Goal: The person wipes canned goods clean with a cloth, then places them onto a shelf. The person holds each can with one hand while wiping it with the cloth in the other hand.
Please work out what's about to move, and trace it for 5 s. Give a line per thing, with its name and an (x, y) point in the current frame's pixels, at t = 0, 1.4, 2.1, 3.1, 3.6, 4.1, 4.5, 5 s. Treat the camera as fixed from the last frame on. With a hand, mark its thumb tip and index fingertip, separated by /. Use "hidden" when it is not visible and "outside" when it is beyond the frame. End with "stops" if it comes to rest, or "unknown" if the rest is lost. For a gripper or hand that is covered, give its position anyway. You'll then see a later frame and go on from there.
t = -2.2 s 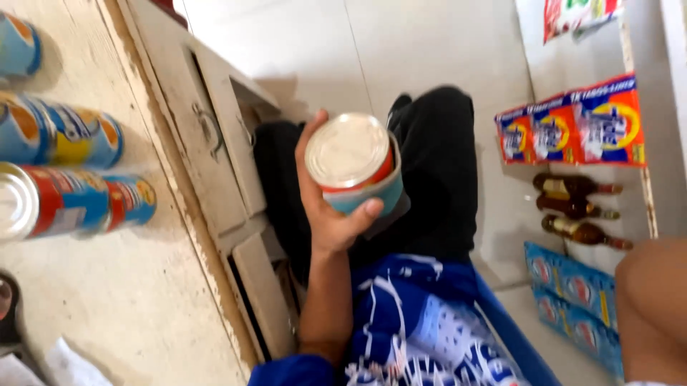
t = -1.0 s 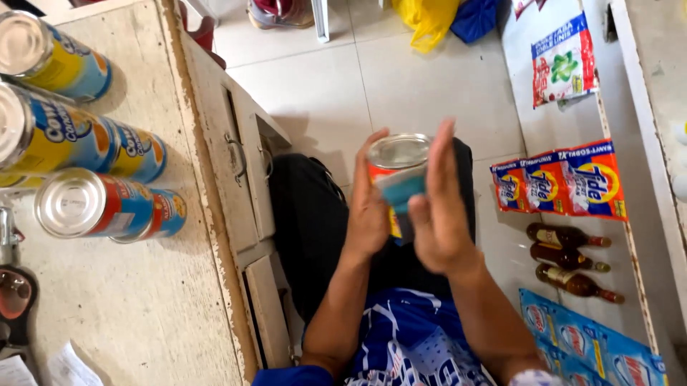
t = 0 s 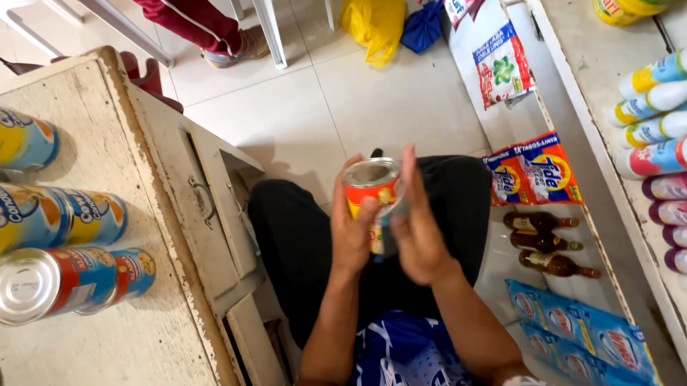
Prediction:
red and yellow labeled can: (371, 204) (387, 207) (393, 211) (406, 214) (398, 197) (399, 207) (397, 203) (387, 203)
teal, gray and blue striped cloth: (393, 220) (403, 216) (419, 195) (436, 200) (423, 189) (420, 195) (407, 214) (400, 221)
left hand: (370, 197)/(359, 160) (365, 192)/(378, 164) (400, 211)/(392, 182) (386, 194)/(400, 175) (398, 190)/(393, 167) (400, 191)/(396, 168) (380, 186)/(391, 169) (379, 192)/(381, 173)
right hand: (389, 219)/(408, 162) (406, 236)/(432, 182) (419, 214)/(437, 153) (436, 211)/(452, 159) (426, 196)/(443, 147) (427, 198)/(443, 148) (412, 222)/(439, 167) (406, 232)/(432, 172)

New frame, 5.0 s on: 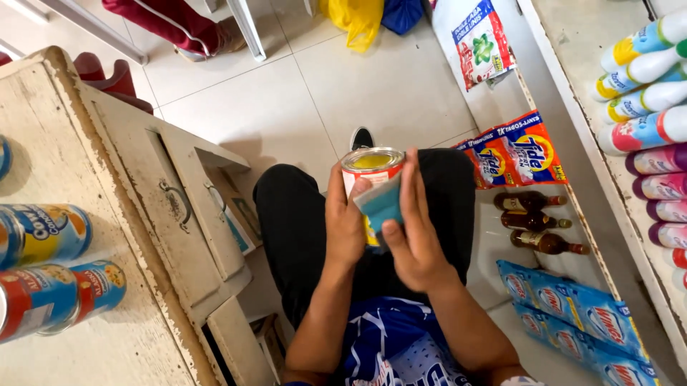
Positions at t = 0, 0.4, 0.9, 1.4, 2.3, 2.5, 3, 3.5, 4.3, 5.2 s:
red and yellow labeled can: (371, 191) (367, 185) (371, 185) (372, 189) (379, 200) (357, 188) (366, 190) (371, 190) (381, 217) (403, 226)
teal, gray and blue striped cloth: (383, 210) (374, 213) (382, 216) (379, 219) (394, 205) (370, 221) (377, 223) (379, 231) (399, 215) (431, 218)
left hand: (362, 180)/(364, 160) (342, 173)/(352, 151) (351, 170)/(365, 159) (350, 177)/(368, 162) (374, 194)/(372, 167) (345, 177)/(351, 157) (355, 181)/(359, 163) (360, 180)/(364, 158) (373, 202)/(375, 181) (402, 211)/(397, 183)
right hand: (389, 222)/(416, 157) (383, 230)/(408, 168) (387, 217)/(408, 159) (379, 232)/(416, 166) (394, 205)/(424, 143) (372, 225)/(396, 164) (379, 217)/(399, 159) (387, 218)/(409, 161) (404, 211)/(415, 157) (440, 214)/(462, 160)

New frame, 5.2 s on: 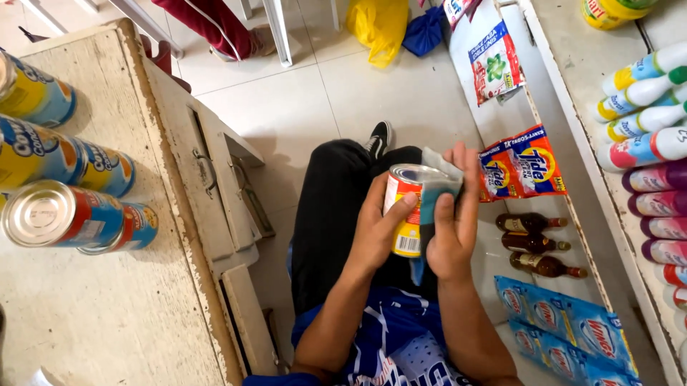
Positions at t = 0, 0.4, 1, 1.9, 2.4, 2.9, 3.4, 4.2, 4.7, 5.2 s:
red and yellow labeled can: (409, 210) (399, 188) (385, 161) (388, 161) (387, 162) (387, 161) (387, 167) (385, 161) (385, 161) (400, 169)
teal, gray and blue striped cloth: (436, 200) (420, 191) (401, 137) (401, 165) (396, 169) (393, 174) (400, 154) (393, 167) (391, 174) (417, 160)
left hand: (410, 195)/(407, 173) (392, 169)/(396, 156) (377, 145)/(382, 136) (381, 145)/(386, 135) (376, 144)/(386, 136) (375, 144)/(386, 134) (381, 151)/(390, 141) (378, 145)/(387, 136) (375, 145)/(385, 136) (398, 156)/(400, 138)
right hand: (445, 195)/(466, 153) (427, 183)/(439, 175) (404, 150)/(420, 114) (397, 167)/(421, 125) (391, 170)/(417, 129) (388, 176)/(415, 134) (394, 152)/(424, 109) (388, 165)/(419, 118) (390, 172)/(421, 122) (421, 149)/(449, 106)

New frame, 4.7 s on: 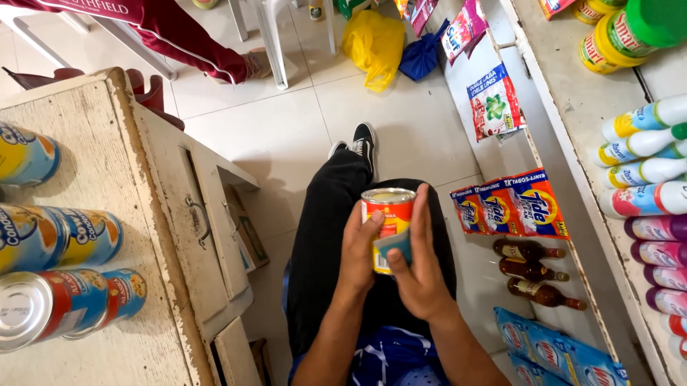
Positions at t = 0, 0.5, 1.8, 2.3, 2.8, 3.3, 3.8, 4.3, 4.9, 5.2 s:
red and yellow labeled can: (388, 226) (404, 238) (385, 227) (395, 235) (402, 242) (397, 238) (390, 237) (377, 224) (374, 226) (387, 233)
teal, gray and blue striped cloth: (395, 249) (422, 238) (394, 261) (411, 251) (423, 236) (411, 251) (409, 237) (388, 251) (392, 239) (402, 246)
left hand: (377, 212)/(388, 198) (402, 226)/(403, 202) (379, 218)/(381, 198) (395, 226)/(393, 201) (405, 231)/(400, 208) (396, 229)/(396, 205) (385, 224)/(387, 203) (365, 214)/(371, 196) (363, 214)/(371, 196) (373, 223)/(384, 195)
right hand: (394, 250)/(426, 192) (427, 234)/(454, 178) (402, 252)/(427, 196) (421, 247)/(446, 186) (437, 225)/(469, 174) (426, 240)/(443, 199) (418, 228)/(439, 187) (392, 274)/(410, 230) (405, 272)/(413, 220) (418, 254)/(418, 221)

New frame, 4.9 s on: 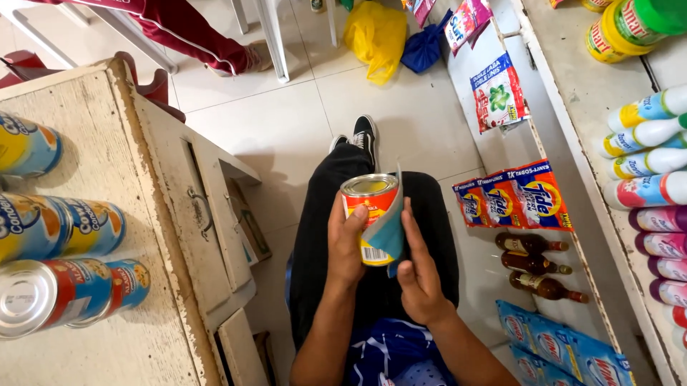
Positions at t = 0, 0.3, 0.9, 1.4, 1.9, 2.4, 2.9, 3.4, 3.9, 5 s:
red and yellow labeled can: (371, 218) (384, 225) (395, 224) (398, 224) (389, 225) (382, 220) (378, 220) (373, 222) (384, 226) (379, 229)
teal, gray and blue striped cloth: (390, 231) (400, 238) (420, 233) (411, 236) (404, 227) (393, 231) (384, 225) (386, 221) (401, 221) (395, 224)
left hand: (361, 206)/(369, 188) (371, 215)/(382, 187) (399, 235)/(381, 187) (397, 232)/(389, 186) (376, 214)/(389, 188) (351, 207)/(377, 188) (349, 201)/(376, 186) (351, 203)/(374, 190) (364, 205)/(384, 189) (357, 208)/(379, 191)
right hand: (403, 263)/(411, 211) (416, 245)/(416, 213) (425, 243)/(439, 197) (424, 246)/(442, 207) (407, 252)/(427, 204) (395, 260)/(412, 211) (390, 258)/(403, 209) (392, 246)/(408, 196) (405, 243)/(428, 191) (400, 259)/(417, 207)

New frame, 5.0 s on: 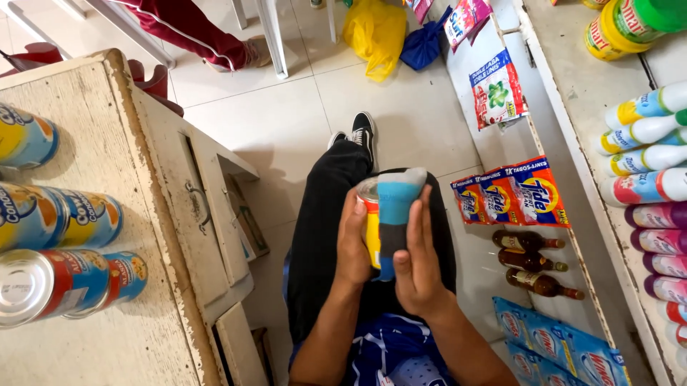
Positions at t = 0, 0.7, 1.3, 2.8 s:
teal, gray and blue striped cloth: (396, 218) (396, 213) (386, 203) (400, 203)
left hand: (358, 202)/(380, 185) (356, 196)/(377, 182) (354, 206)/(371, 184) (372, 207)/(380, 188)
right hand: (400, 253)/(419, 201) (403, 239)/(415, 193) (402, 229)/(406, 179) (415, 232)/(417, 184)

